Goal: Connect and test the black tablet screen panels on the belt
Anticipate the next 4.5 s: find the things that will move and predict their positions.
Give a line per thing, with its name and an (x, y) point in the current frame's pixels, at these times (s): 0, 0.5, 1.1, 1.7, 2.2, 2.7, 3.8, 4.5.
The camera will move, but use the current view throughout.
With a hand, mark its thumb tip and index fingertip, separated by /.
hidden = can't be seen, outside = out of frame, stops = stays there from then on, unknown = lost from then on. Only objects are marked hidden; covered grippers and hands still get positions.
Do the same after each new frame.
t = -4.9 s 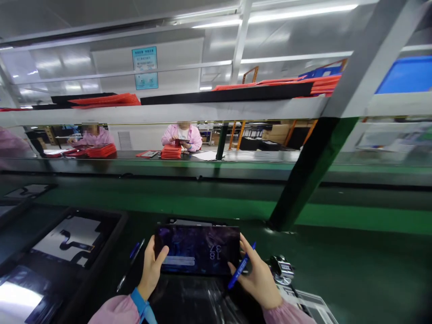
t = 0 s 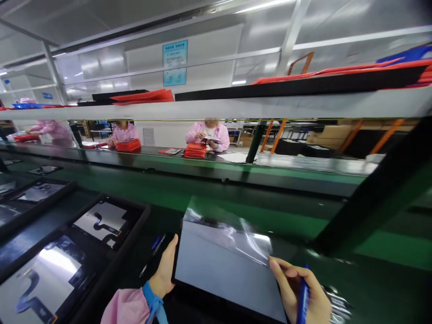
black tablet screen panel: (228, 268) (228, 269) (217, 257) (219, 251) (217, 249) (214, 253) (217, 286) outside
blue pen: (303, 297) (310, 304) (255, 282) (293, 289) (302, 305) outside outside outside
clear protective film: (228, 234) (242, 223) (218, 253) (219, 251) (217, 249) (214, 253) hidden hidden
left hand: (181, 234)/(197, 241) (179, 234)/(193, 236) (180, 235)/(192, 238) (173, 232)/(183, 231) (174, 231)/(183, 230) (177, 233)/(180, 229) (174, 271)/(172, 259) (174, 316)/(197, 321)
right hand: (272, 264)/(287, 275) (282, 265)/(302, 276) (243, 258)/(246, 261) (272, 263)/(284, 271) (267, 273)/(281, 277) outside/(335, 320) outside/(287, 318) outside

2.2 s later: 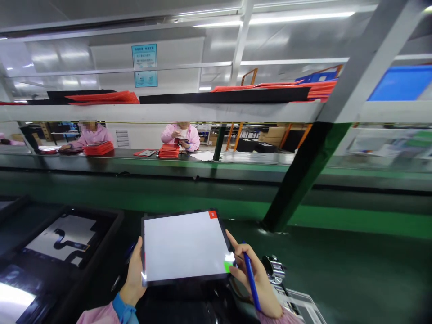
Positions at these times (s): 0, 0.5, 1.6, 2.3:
black tablet screen panel: (187, 247) (186, 251) (187, 282) outside
blue pen: (252, 281) (294, 319) outside outside
left hand: (147, 237)/(157, 234) (150, 238)/(154, 233) (147, 278)/(145, 267) outside/(170, 323)
right hand: (227, 260)/(237, 260) (282, 296)/(277, 285) (242, 306)/(242, 295) (274, 317)/(254, 310)

